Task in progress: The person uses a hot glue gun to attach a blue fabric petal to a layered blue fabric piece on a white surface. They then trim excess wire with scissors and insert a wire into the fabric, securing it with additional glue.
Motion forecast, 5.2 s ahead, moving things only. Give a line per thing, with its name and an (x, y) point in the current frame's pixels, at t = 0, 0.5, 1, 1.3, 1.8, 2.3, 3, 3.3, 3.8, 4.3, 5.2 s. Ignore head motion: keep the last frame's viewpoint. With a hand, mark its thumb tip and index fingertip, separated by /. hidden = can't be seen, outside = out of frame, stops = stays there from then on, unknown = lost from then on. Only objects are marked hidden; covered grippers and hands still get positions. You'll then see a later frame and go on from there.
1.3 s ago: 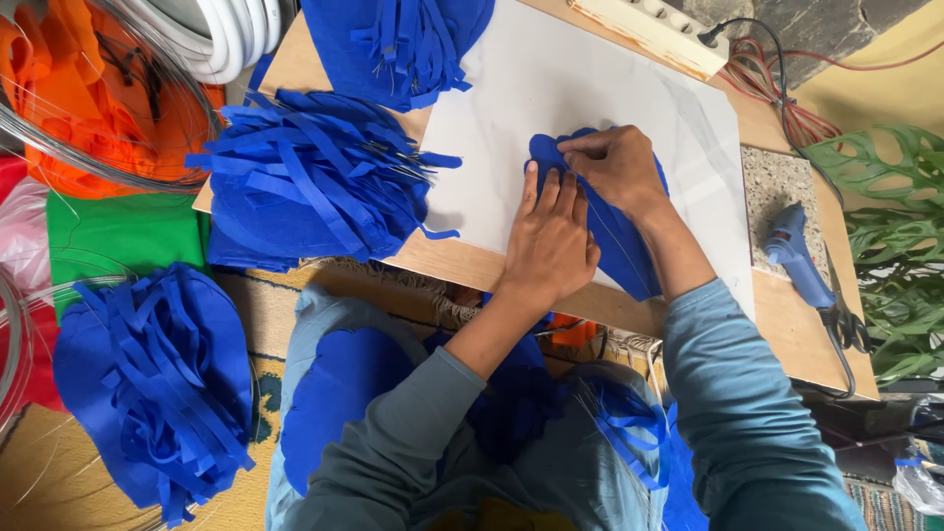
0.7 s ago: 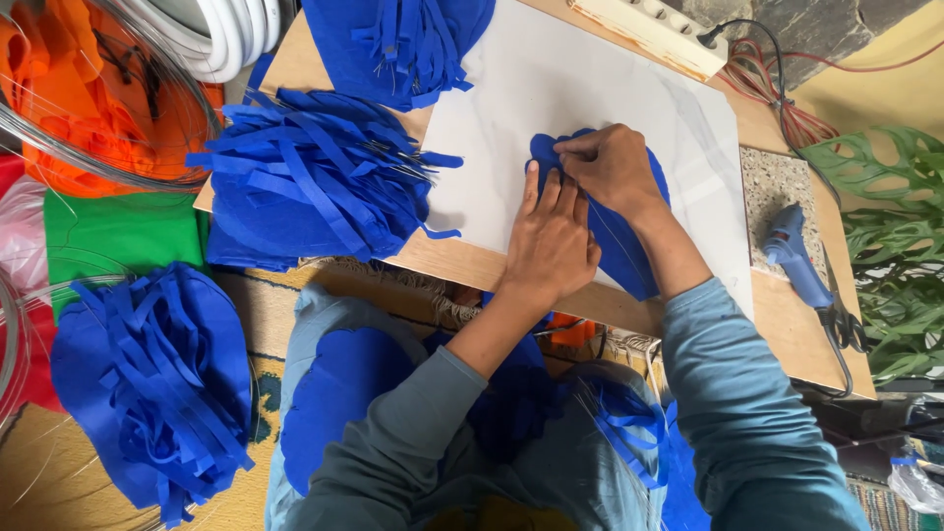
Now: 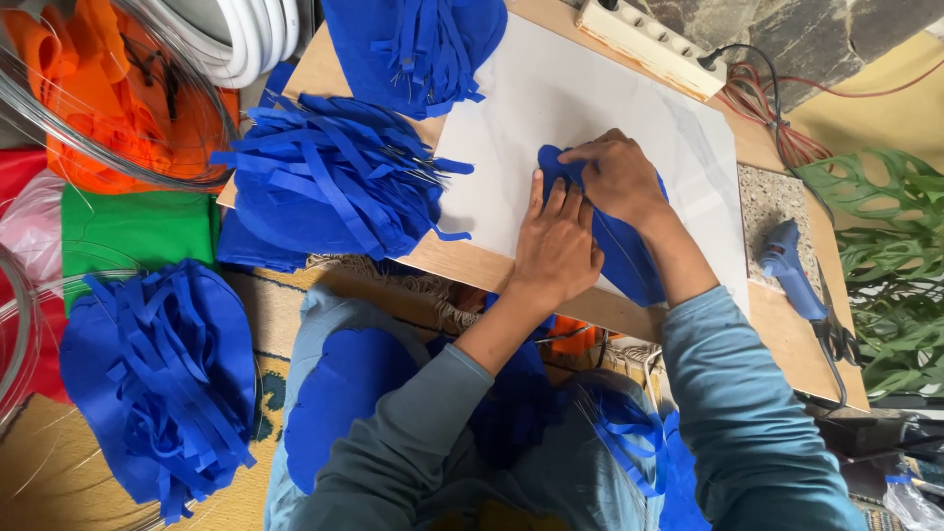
scalloped blue fabric petal: (614, 233) (618, 219) (611, 222) (615, 225) (614, 215) (620, 217) (620, 218) (623, 216) (620, 212) (628, 218) (622, 212)
thin metal wire: (621, 251) (621, 251) (621, 251) (621, 251) (611, 238) (622, 257) (619, 261) (622, 269) (628, 268) (614, 269) (608, 265)
narrow blue fabric strip: hidden (613, 210) (605, 207) (609, 211) (604, 190) (611, 208) (608, 211) (606, 222) (612, 233) (622, 242) (605, 225)
left hand: (591, 242)/(582, 198) (592, 242)/(583, 199) (586, 235)/(579, 197) (579, 239)/(579, 198) (548, 191)/(568, 154) (547, 185)/(563, 160) (542, 178)/(561, 159) (563, 176)/(555, 163) (594, 227)/(596, 186) (585, 225)/(590, 195) (579, 226)/(570, 163)
right hand: (591, 166)/(563, 160) (629, 151)/(590, 137) (629, 208)/(624, 194) (625, 228)/(630, 200) (625, 219)/(632, 200) (653, 261)/(654, 251) (663, 280)/(655, 265) (650, 290)/(643, 271) (671, 272)/(665, 254) (662, 286)/(661, 261) (645, 286)/(645, 259)

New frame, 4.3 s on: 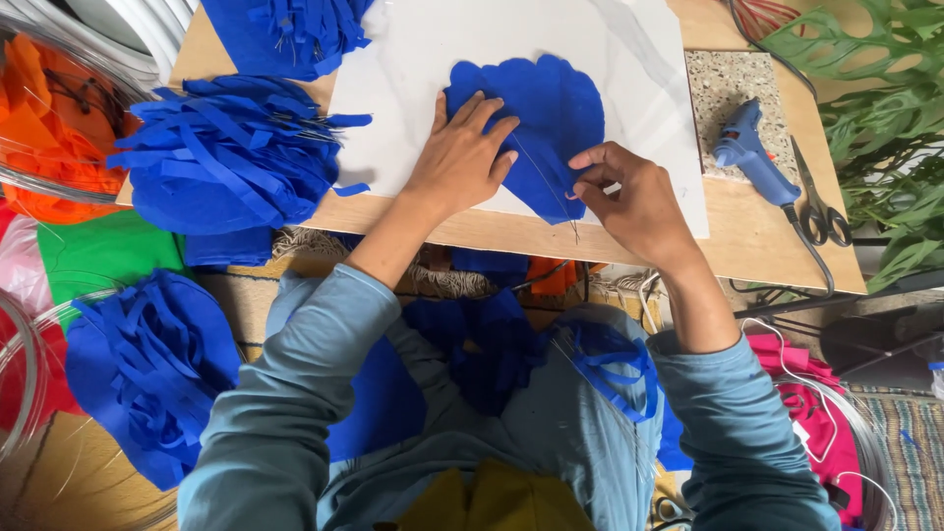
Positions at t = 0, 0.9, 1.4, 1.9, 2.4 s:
narrow blue fabric strip: (541, 159) (525, 147) (526, 155) (519, 173) (520, 175)
left hand: (509, 153)/(510, 121) (511, 156)/(488, 94) (502, 107)/(482, 98) (494, 113)/(486, 96) (520, 123)/(485, 97)
right hand: (581, 193)/(574, 167) (564, 197)/(559, 169) (566, 200)/(554, 183) (585, 209)/(567, 175) (555, 225)/(553, 202)

